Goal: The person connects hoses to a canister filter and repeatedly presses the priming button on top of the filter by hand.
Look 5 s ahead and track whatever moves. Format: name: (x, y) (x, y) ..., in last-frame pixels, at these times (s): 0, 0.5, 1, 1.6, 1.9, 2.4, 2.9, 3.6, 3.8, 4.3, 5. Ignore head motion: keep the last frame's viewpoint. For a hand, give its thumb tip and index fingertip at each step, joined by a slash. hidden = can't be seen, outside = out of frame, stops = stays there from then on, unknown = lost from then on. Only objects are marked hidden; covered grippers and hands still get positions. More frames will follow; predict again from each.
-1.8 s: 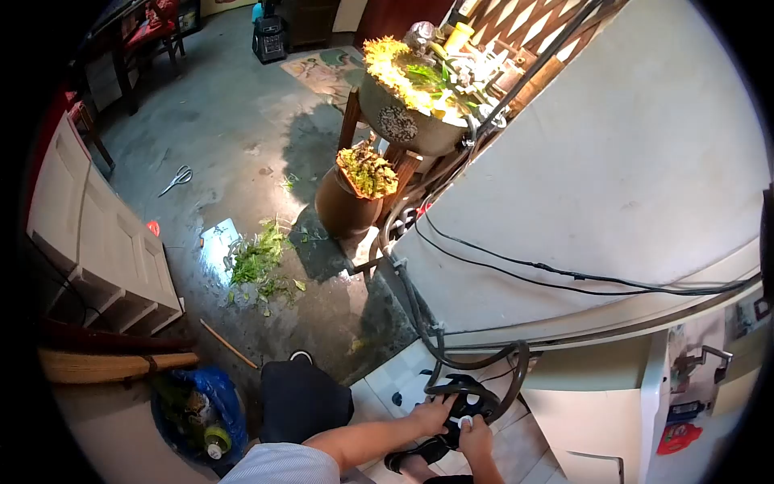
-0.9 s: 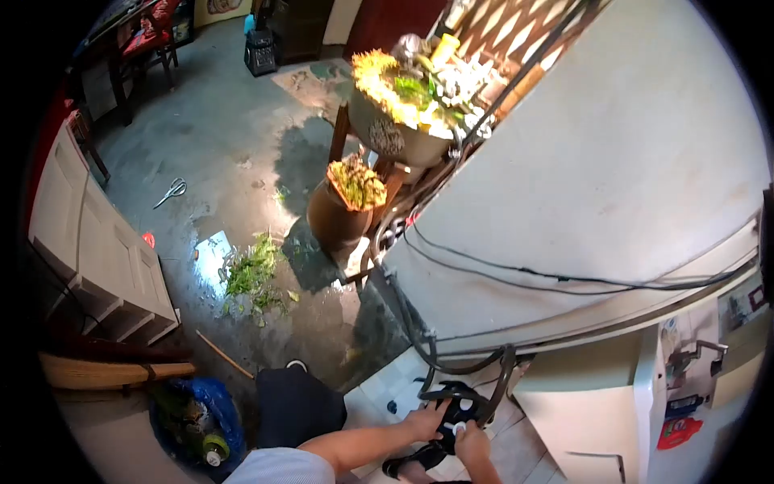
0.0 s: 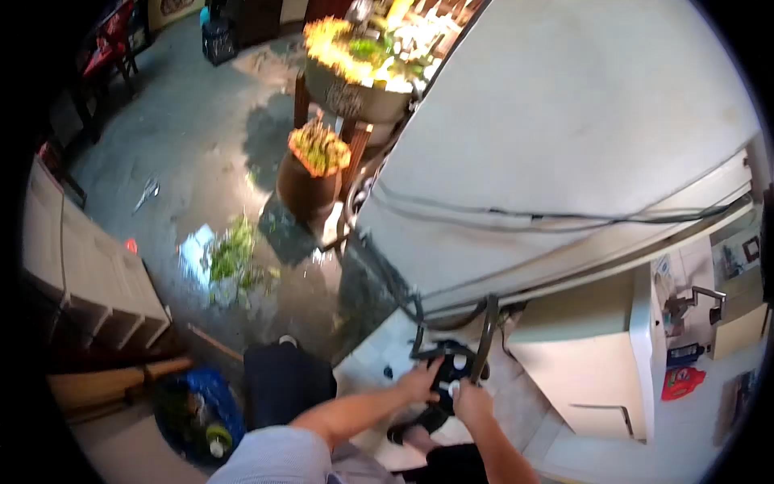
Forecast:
right hand: (453, 396)/(461, 398) (442, 390)/(448, 394) (456, 393)/(461, 394) (448, 395)/(455, 395) (457, 397)/(460, 396) (445, 391)/(447, 391) (456, 397)/(460, 398) (455, 402)/(460, 400) (459, 402)/(464, 399) (445, 396)/(446, 392) (456, 400)/(458, 394)

